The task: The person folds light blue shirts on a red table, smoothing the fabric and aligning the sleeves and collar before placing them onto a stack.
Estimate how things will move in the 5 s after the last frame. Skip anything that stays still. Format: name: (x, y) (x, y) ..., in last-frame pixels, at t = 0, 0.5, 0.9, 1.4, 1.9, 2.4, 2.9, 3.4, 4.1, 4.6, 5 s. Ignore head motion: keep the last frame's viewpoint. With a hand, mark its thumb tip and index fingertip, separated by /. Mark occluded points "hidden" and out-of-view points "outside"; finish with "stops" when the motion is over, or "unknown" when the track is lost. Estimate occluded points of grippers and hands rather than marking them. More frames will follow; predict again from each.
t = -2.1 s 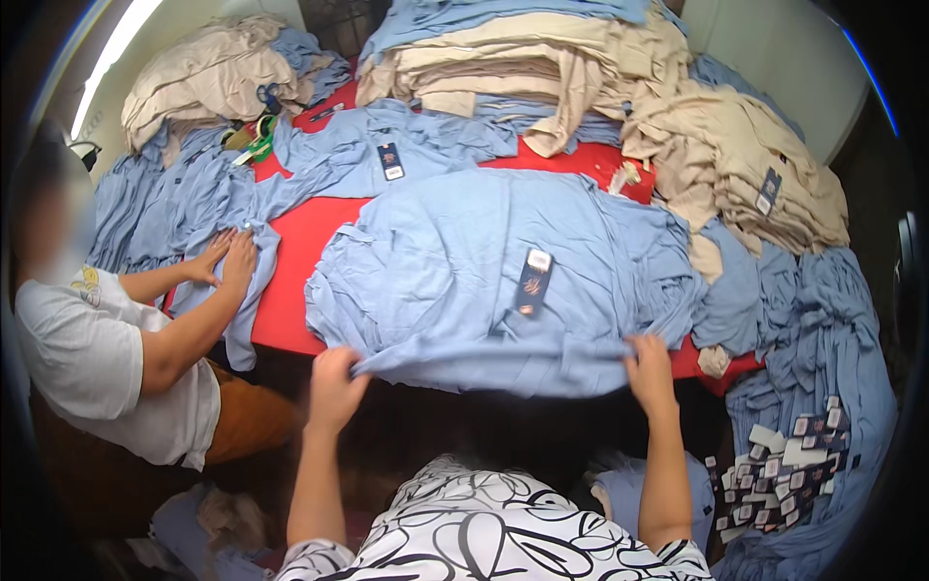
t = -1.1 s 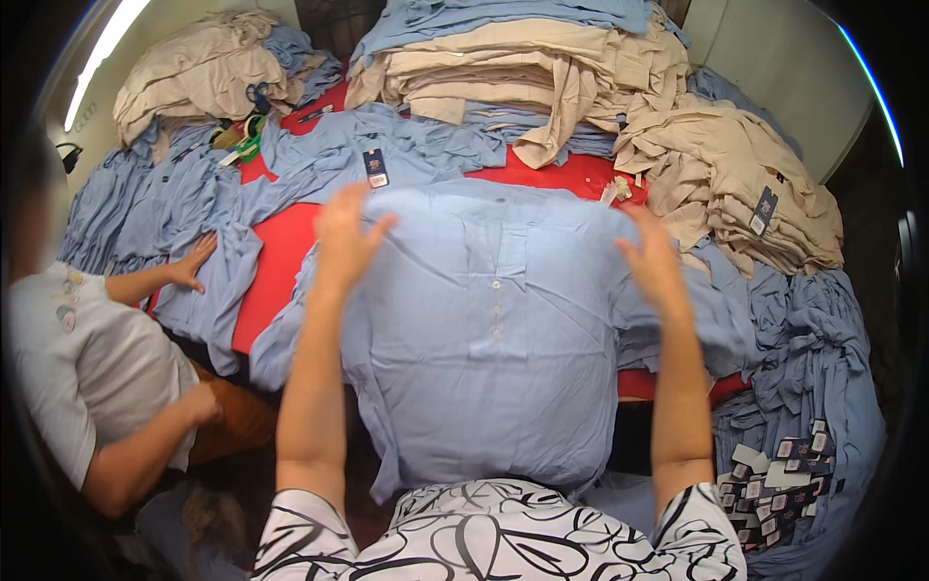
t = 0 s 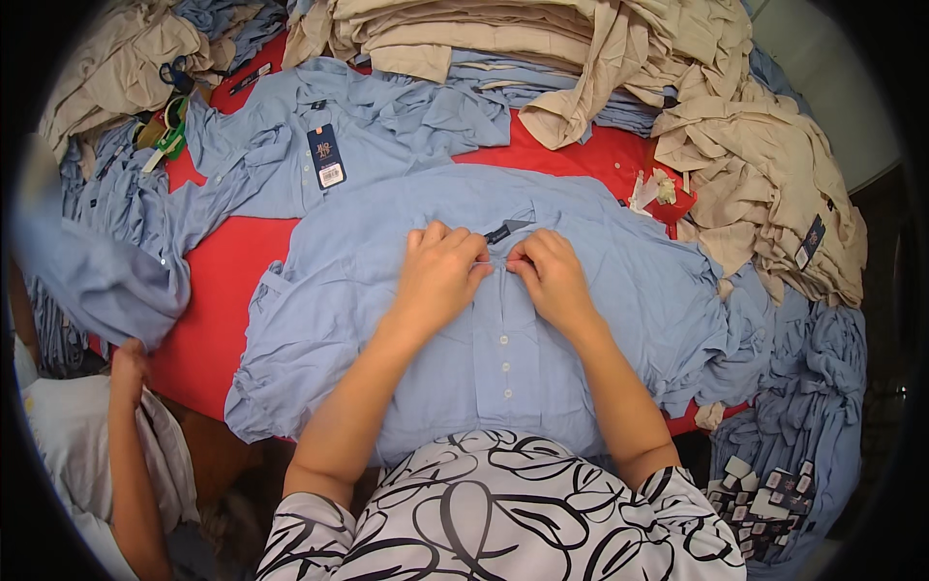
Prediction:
light blue button-neck shirt: (496, 356) (466, 358) (434, 360) (457, 364) (446, 413) (486, 393) (516, 367) (529, 362) (520, 356) (577, 410) (523, 362)
left hand: (486, 270)/(481, 259) (402, 307)/(408, 280) (300, 294)/(298, 271) (274, 405)/(246, 391) (175, 412)/(168, 398) (354, 330)/(366, 297) (372, 310)/(377, 272) (564, 397)/(577, 380) (601, 351)/(587, 288) (448, 365)/(521, 281) (378, 316)/(398, 279)
right hand: (512, 264)/(520, 262) (477, 269)/(466, 252) (379, 293)/(381, 244) (381, 458)/(338, 430) (401, 430)/(366, 362) (591, 321)/(575, 301) (617, 409)/(610, 392) (627, 393)/(629, 378) (728, 322)/(740, 297) (676, 363)/(680, 333) (597, 312)/(604, 283)

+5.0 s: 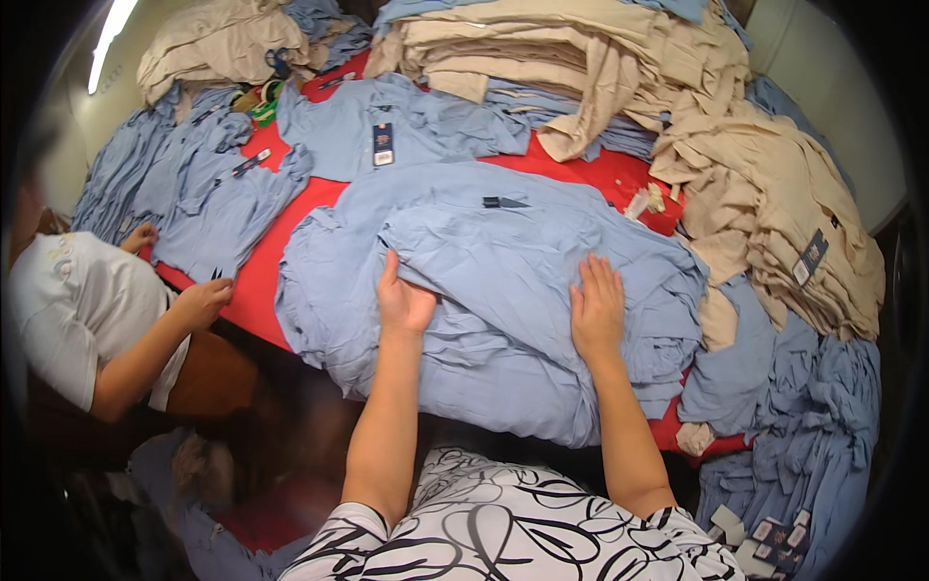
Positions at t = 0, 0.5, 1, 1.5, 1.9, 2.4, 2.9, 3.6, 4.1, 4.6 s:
light blue button-neck shirt: (501, 320) (496, 324) (499, 330) (488, 327) (474, 327) (475, 268) (454, 246) (460, 248) (426, 271) (438, 256)
left hand: (391, 248)/(415, 230) (428, 273)/(426, 239) (432, 271)/(438, 246) (458, 347)/(455, 314) (352, 339)/(348, 329) (312, 140)/(310, 125) (326, 314)/(330, 295) (290, 339)/(285, 329) (317, 363)/(313, 354) (331, 367)/(330, 351)
right hand: (576, 291)/(585, 266) (571, 289)/(584, 263) (572, 290)/(582, 263) (602, 323)/(620, 301) (609, 366)/(614, 356) (681, 144)/(660, 138) (614, 381)/(616, 365) (651, 378)/(655, 378) (495, 385)/(500, 370) (564, 340)/(570, 337)

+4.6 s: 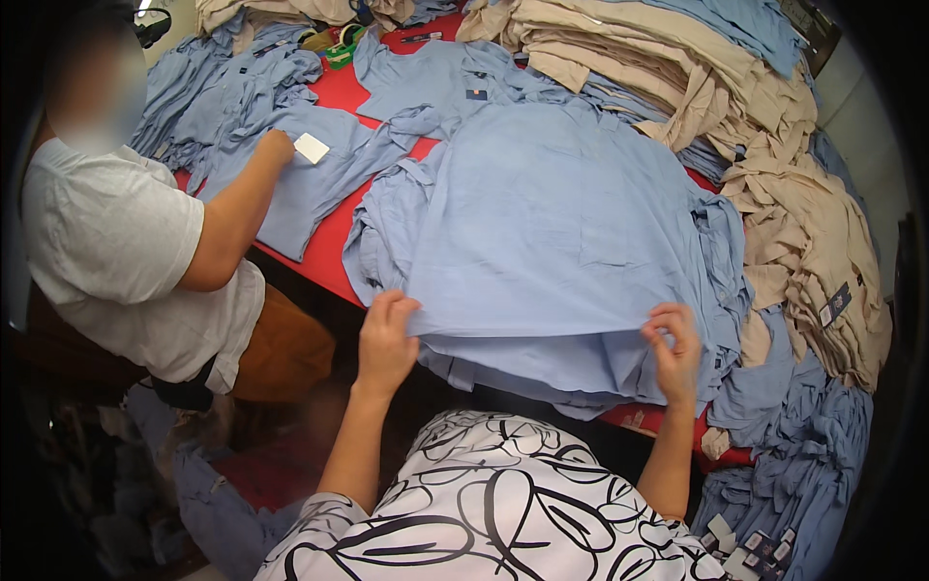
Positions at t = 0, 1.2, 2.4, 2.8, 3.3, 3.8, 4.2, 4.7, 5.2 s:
light blue button-neck shirt: (559, 232) (583, 255) (607, 247) (605, 246) (591, 254) (622, 268) (590, 239) (571, 235) (562, 245)
left hand: (409, 326)/(416, 310) (474, 359)/(475, 301) (528, 298)/(535, 293) (521, 296)/(519, 294) (399, 301)/(414, 250) (504, 294)/(499, 287) (542, 312)/(556, 288) (561, 365)/(585, 291) (562, 368)/(590, 305)
right hand: (645, 331)/(649, 329) (549, 269)/(552, 242) (547, 247)/(534, 256) (557, 247)/(542, 251) (688, 395)/(686, 398) (655, 399)/(667, 391) (618, 354)/(619, 336) (598, 323)/(601, 316) (609, 332)/(610, 328)

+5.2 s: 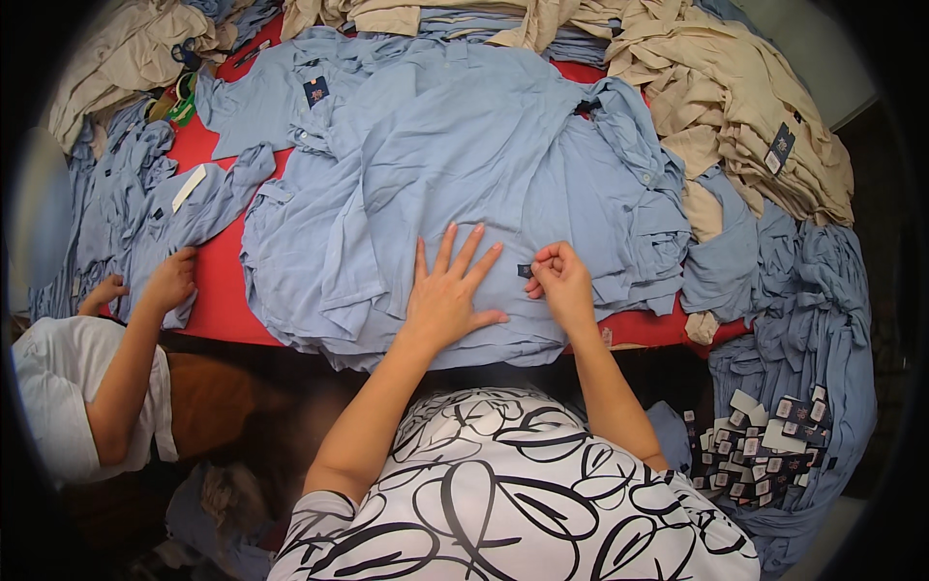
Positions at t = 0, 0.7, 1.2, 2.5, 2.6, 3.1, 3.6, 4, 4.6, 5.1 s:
light blue button-neck shirt: (450, 196) (434, 204) (452, 199) (443, 181) (445, 181) (451, 166) (444, 172) (438, 176) (496, 168) (565, 158)
left hand: (501, 321)/(501, 247) (366, 332)/(338, 283) (498, 295)/(508, 286) (536, 227)/(528, 215) (540, 237)/(532, 218) (521, 194)/(538, 173) (521, 231)/(523, 225) (510, 244)/(503, 245) (598, 35)/(597, 29) unknown
right hand: (536, 263)/(536, 259) (527, 295)/(530, 271) (520, 313)/(537, 285) (586, 237)/(573, 228) (592, 235)/(578, 228) (615, 213)/(616, 176) (564, 219)/(553, 220) (544, 242)/(540, 237) (696, 63)/(690, 57) unknown

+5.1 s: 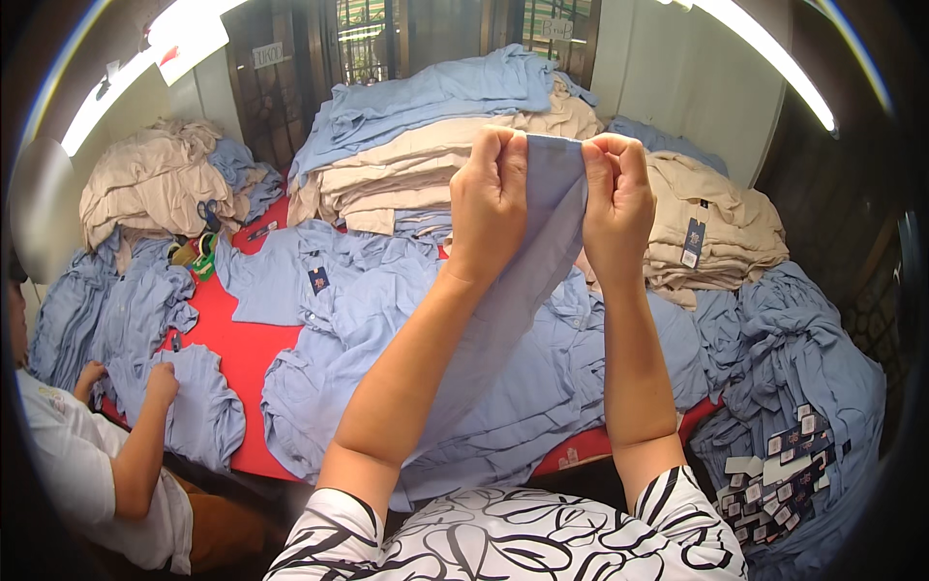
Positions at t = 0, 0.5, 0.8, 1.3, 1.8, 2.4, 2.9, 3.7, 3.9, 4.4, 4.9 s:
light blue button-neck shirt: (486, 327) (479, 325) (502, 306) (515, 262) (531, 257) (525, 251) (533, 251) (482, 331) (457, 400) (407, 327) (403, 362)
left hand: (516, 137)/(518, 150) (551, 110)/(550, 120) (561, 64)/(554, 69) (583, 7)/(571, 13) outside outside outside (420, 366)/(420, 366) (334, 497)/(334, 494) (320, 416)/(305, 396) (251, 476)/(232, 454)
right hand: (591, 143)/(591, 149) (617, 129)/(622, 135) (625, 80)/(631, 86) (641, 15)/(646, 26) outside (630, 7)/(645, 6) (634, 10)/(634, 1) (701, 312)/(691, 283) (666, 412)/(659, 409) (533, 389)/(533, 357) (629, 370)/(625, 353)

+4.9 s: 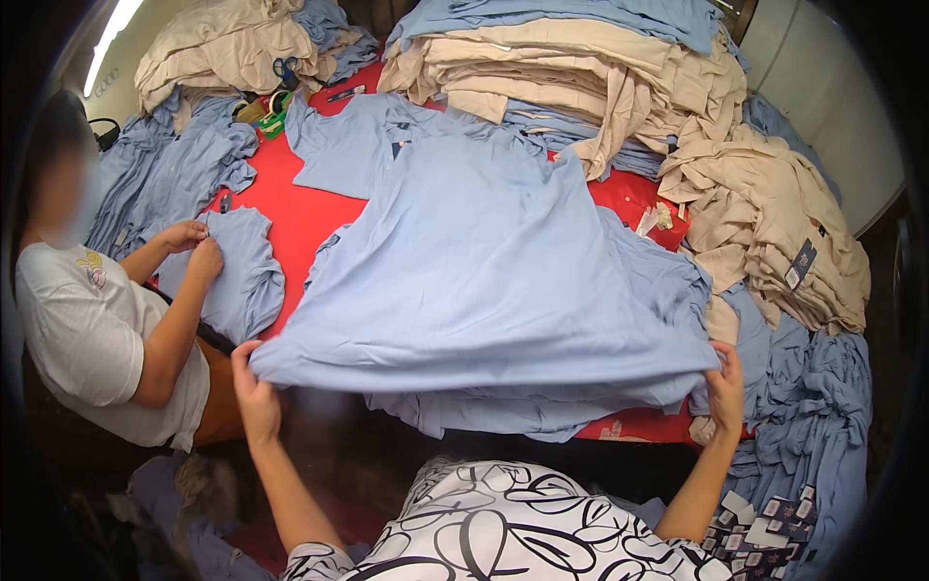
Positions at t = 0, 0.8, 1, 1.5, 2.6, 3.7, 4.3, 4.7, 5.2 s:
light blue button-neck shirt: (486, 276) (500, 287) (493, 281) (459, 327) (676, 32) stops
left hand: (274, 369)/(258, 341) (327, 318)/(335, 316) (340, 305)/(338, 303) (149, 299)/(175, 258) (445, 88)/(442, 78) (416, 346)/(411, 296) (484, 405)/(505, 381) (347, 267)/(336, 263) (357, 263)/(356, 250)
right hand: (706, 368)/(708, 347) (647, 337)/(655, 336) (650, 339)/(658, 345) (792, 311)/(785, 305) (669, 101)/(665, 92) (536, 307)/(541, 280) (526, 255)/(527, 252) (438, 265)/(439, 243) (429, 270)/(440, 241)

